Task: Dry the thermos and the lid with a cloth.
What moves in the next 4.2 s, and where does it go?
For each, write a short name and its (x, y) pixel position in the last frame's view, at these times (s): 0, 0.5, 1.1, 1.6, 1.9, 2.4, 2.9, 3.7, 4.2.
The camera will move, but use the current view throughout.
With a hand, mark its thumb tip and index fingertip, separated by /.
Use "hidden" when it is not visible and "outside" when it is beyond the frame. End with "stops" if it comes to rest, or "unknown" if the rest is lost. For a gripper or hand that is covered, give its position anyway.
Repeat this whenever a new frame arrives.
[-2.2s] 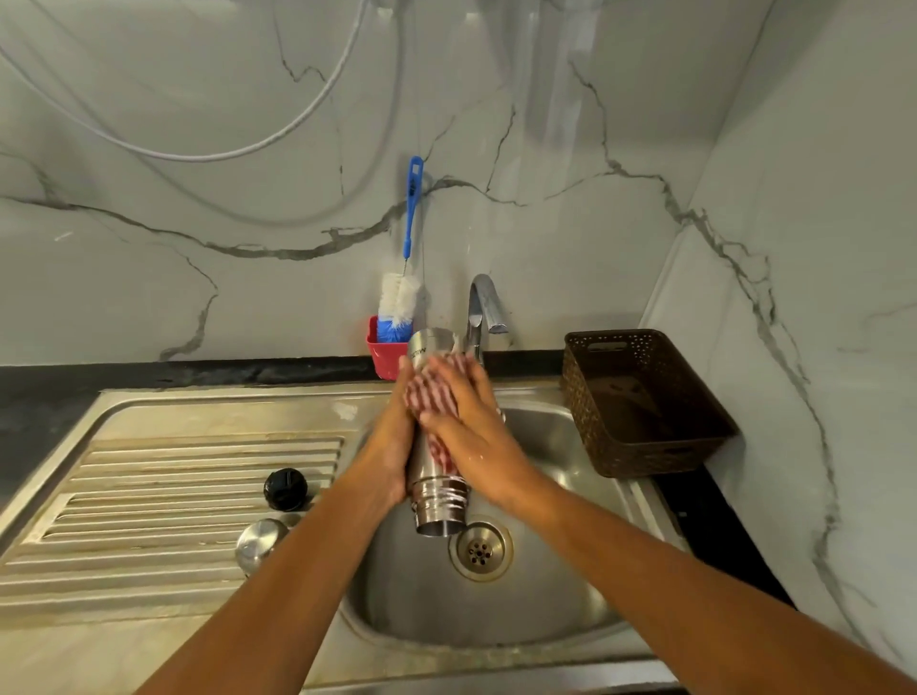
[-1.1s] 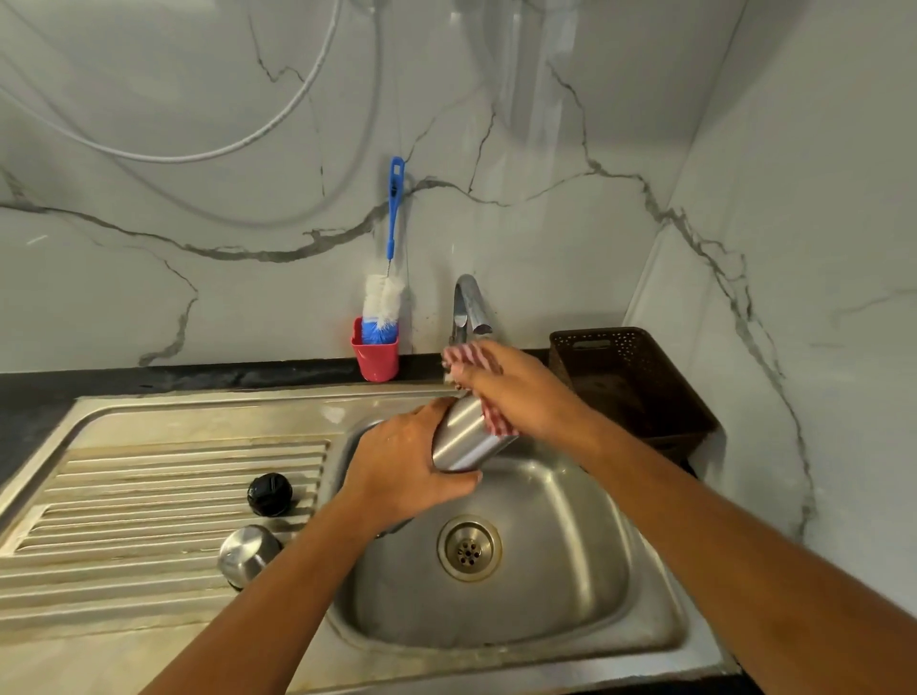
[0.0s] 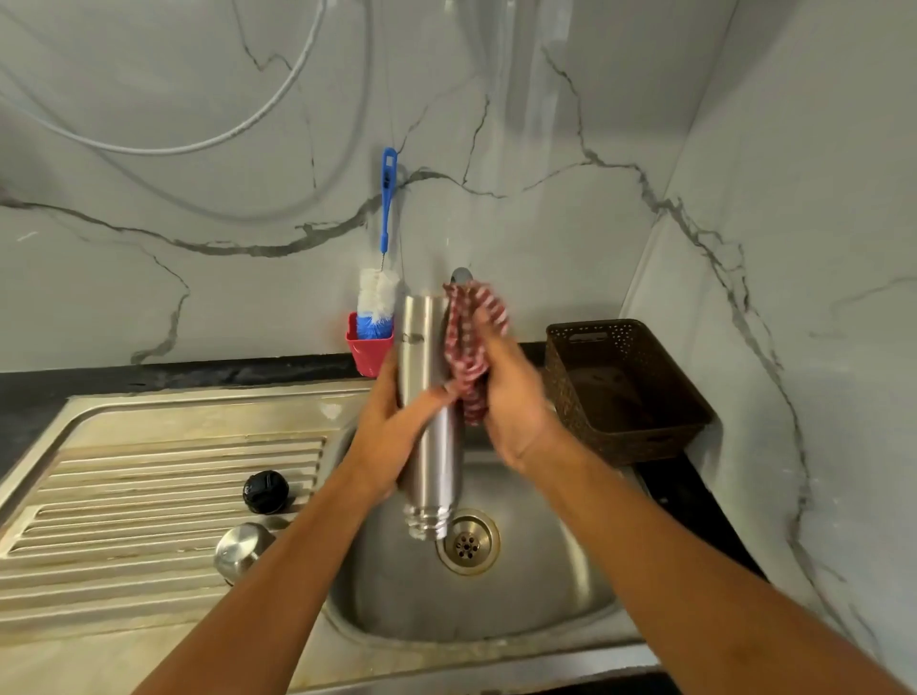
stainless steel thermos: (428, 413) (412, 410) (416, 447) (400, 473) (409, 449) (421, 459) (428, 452) (427, 435) (439, 437)
red and white checkered cloth: (470, 344) (443, 393) (474, 431) (440, 417) (450, 415) (463, 447) (470, 443) (504, 399) (500, 372)
left hand: (460, 390)/(429, 340) (413, 348)/(417, 349) (452, 518)/(448, 381) (442, 460)/(419, 443) (449, 466)/(429, 429) (463, 471)/(446, 429) (458, 477)/(445, 425) (468, 445)/(410, 361) (477, 447)/(414, 361)
right hand: (473, 314)/(444, 312) (426, 354)/(408, 368) (453, 411)/(432, 446) (440, 427)/(430, 374) (440, 388)/(453, 401) (461, 426)/(462, 413) (470, 452)/(466, 412) (520, 381)/(498, 378) (512, 359)/(503, 347)

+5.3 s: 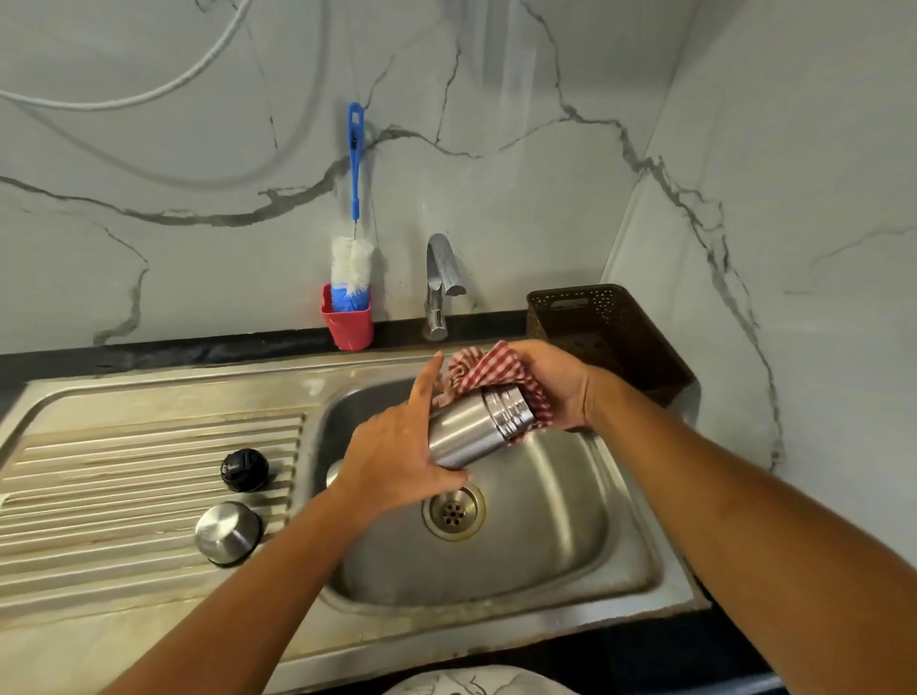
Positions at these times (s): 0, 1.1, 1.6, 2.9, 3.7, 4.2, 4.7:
stainless steel thermos: (437, 440) (393, 446) (407, 450) (399, 442) (311, 338) (200, 369) (191, 387)
red and white checkered cloth: (497, 374) (390, 434) (398, 402) (388, 407) (364, 443) (351, 416) (348, 417)
left hand: (475, 476)/(438, 347) (372, 379)/(419, 402) (383, 381)/(422, 403) (377, 369)/(427, 396) (342, 321)/(289, 305) (234, 365)/(189, 354) (231, 399)/(174, 383)
right hand: (482, 358)/(464, 387) (393, 423)/(384, 380) (405, 390)/(393, 347) (391, 396)/(382, 349) (366, 386)/(327, 409) stops

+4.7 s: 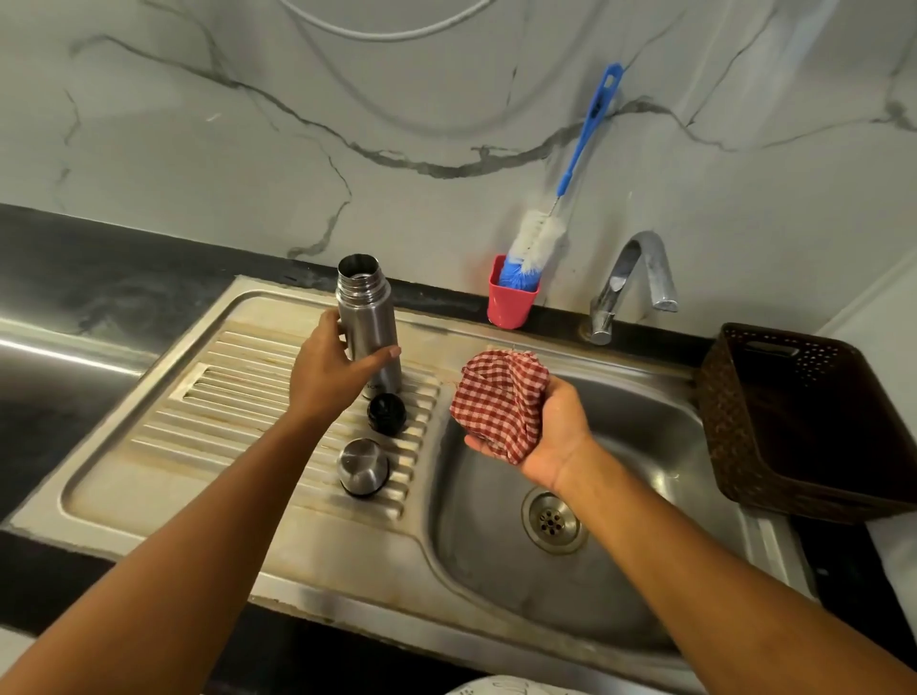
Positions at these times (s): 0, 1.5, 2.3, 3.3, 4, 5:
stainless steel thermos: (370, 327) (384, 339) stops
red and white checkered cloth: (500, 403) (577, 426) (574, 438) (602, 439) (633, 476) (612, 455)
black thermos stopper lid: (387, 413) (557, 445) hidden (581, 445) (598, 454) (591, 467)
left hand: (398, 348)/(353, 317) (554, 390)/(548, 400) (548, 378)/(587, 405) (605, 476)/(595, 425) (597, 482)/(613, 424) (585, 403)/(575, 412)
right hand: (532, 375)/(484, 382) (575, 381)/(550, 381) (573, 439)/(566, 387) (603, 410)/(578, 383) (604, 426)/(581, 441) (599, 395)/(578, 420)

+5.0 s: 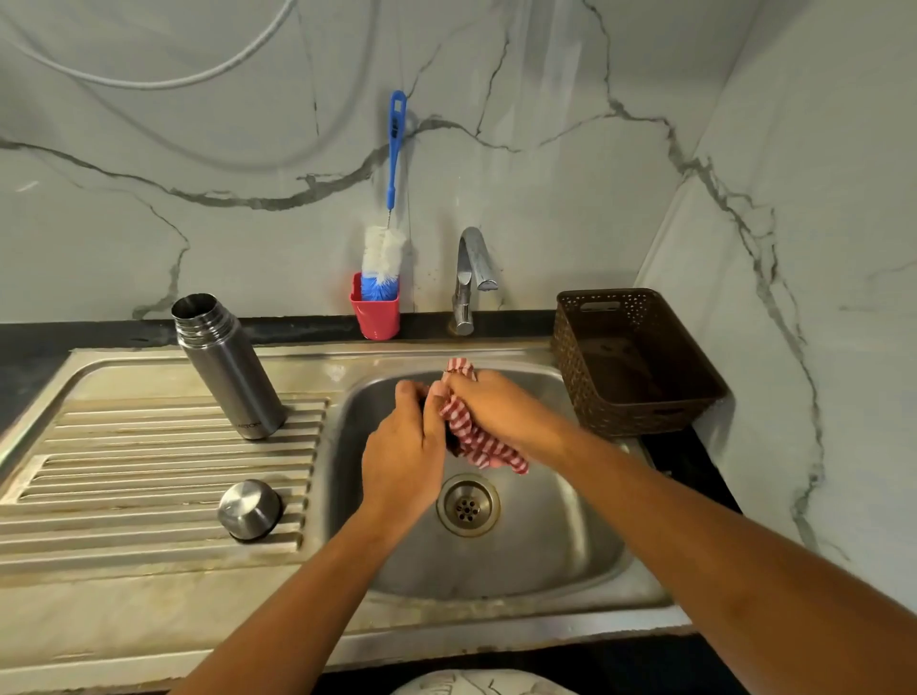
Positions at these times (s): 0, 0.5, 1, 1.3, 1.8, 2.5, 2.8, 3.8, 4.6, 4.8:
red and white checkered cloth: (470, 423) (445, 409) (433, 437) (470, 426) (470, 424) (486, 406) (455, 413) (499, 426) (477, 371) (427, 405)
black thermos stopper lid: (450, 437) (435, 449) (420, 460) (450, 442) (451, 439) (440, 425) (435, 421) (451, 406) (430, 411) (436, 413)
left hand: (432, 382)/(432, 394) (415, 388)/(440, 405) (420, 394)/(454, 422) (434, 395)/(436, 406) (440, 396)/(442, 401) (431, 382)/(447, 396) (424, 374)/(454, 408) (447, 393)/(446, 390) (420, 369)/(452, 399) (415, 387)/(456, 396)
right hand: (446, 373)/(437, 400) (435, 396)/(429, 369) (430, 447)/(418, 395) (447, 387)/(438, 379) (455, 389)/(445, 376) (478, 362)/(464, 375) (445, 382)/(437, 357) (473, 383)/(457, 414) (471, 339)/(469, 332) (423, 402)/(418, 387)

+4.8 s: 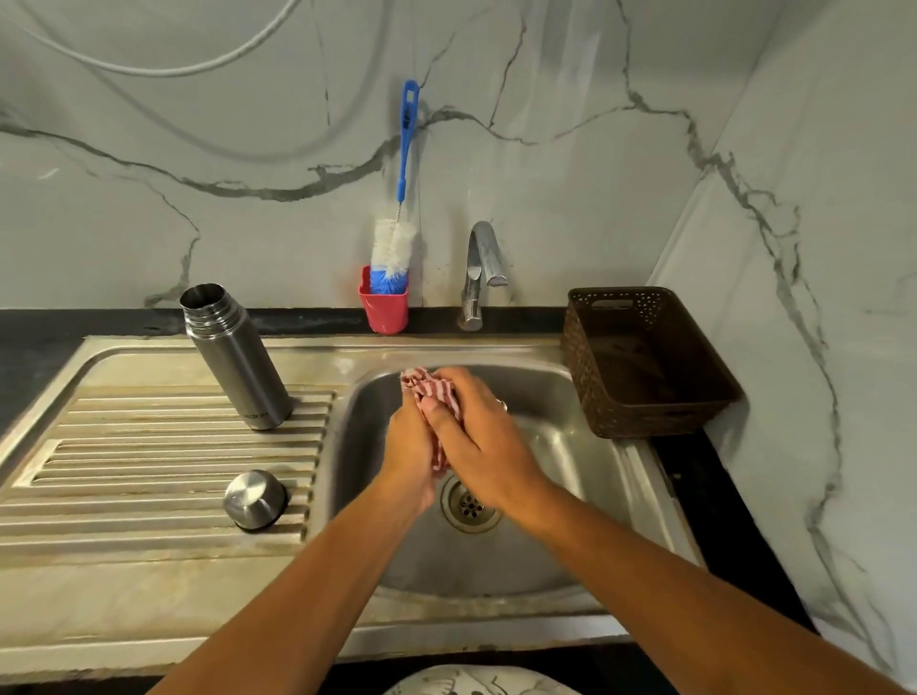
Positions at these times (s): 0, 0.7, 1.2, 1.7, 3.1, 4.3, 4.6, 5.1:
red and white checkered cloth: (433, 401) (444, 391) (493, 429) (484, 432) (487, 444) (457, 424) (464, 426) (477, 424)
black thermos stopper lid: (441, 410) (462, 421) (478, 429) (468, 430) (455, 435) (436, 443) (438, 440) (445, 436)
left hand: (421, 382)/(462, 393) (430, 376)/(456, 394) (453, 381)/(459, 368) (450, 388)/(457, 398) (433, 409)/(456, 425) (434, 428)/(450, 460) (444, 431)/(453, 459) (445, 429)/(457, 453)
right hand: (428, 398)/(424, 382) (439, 374)/(436, 349) (462, 364)/(437, 396) (469, 374)/(446, 394) (451, 395)/(437, 414) (436, 394)/(433, 388) (445, 401)/(437, 384) (461, 396)/(450, 376)

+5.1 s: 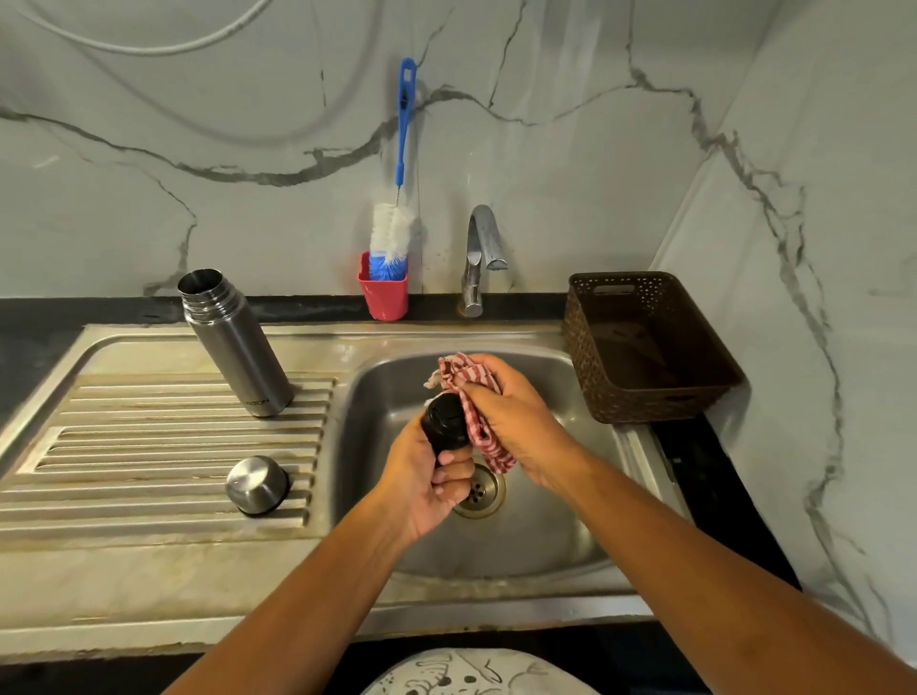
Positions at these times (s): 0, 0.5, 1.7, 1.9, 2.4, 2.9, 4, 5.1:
red and white checkered cloth: (477, 408) (454, 419) (495, 435) (499, 385) (507, 457) (465, 429) (397, 427) (628, 327)
black thermos stopper lid: (446, 421) (421, 428) (471, 443) (459, 419) (493, 453) (451, 439) (277, 428) (294, 417)
left hand: (446, 415)/(457, 437) (432, 415)/(436, 435) (459, 405)/(460, 421) (455, 403)/(450, 404) (479, 418)/(475, 410) (432, 389)/(437, 407) (293, 420)/(271, 409) (613, 308)/(612, 300)
right hand: (461, 381)/(450, 361) (435, 425)/(419, 384) (450, 398)/(446, 415) (471, 344)/(473, 357) (454, 412)/(447, 434) (443, 383)/(422, 399) (388, 378)/(377, 411) (660, 315)/(649, 306)

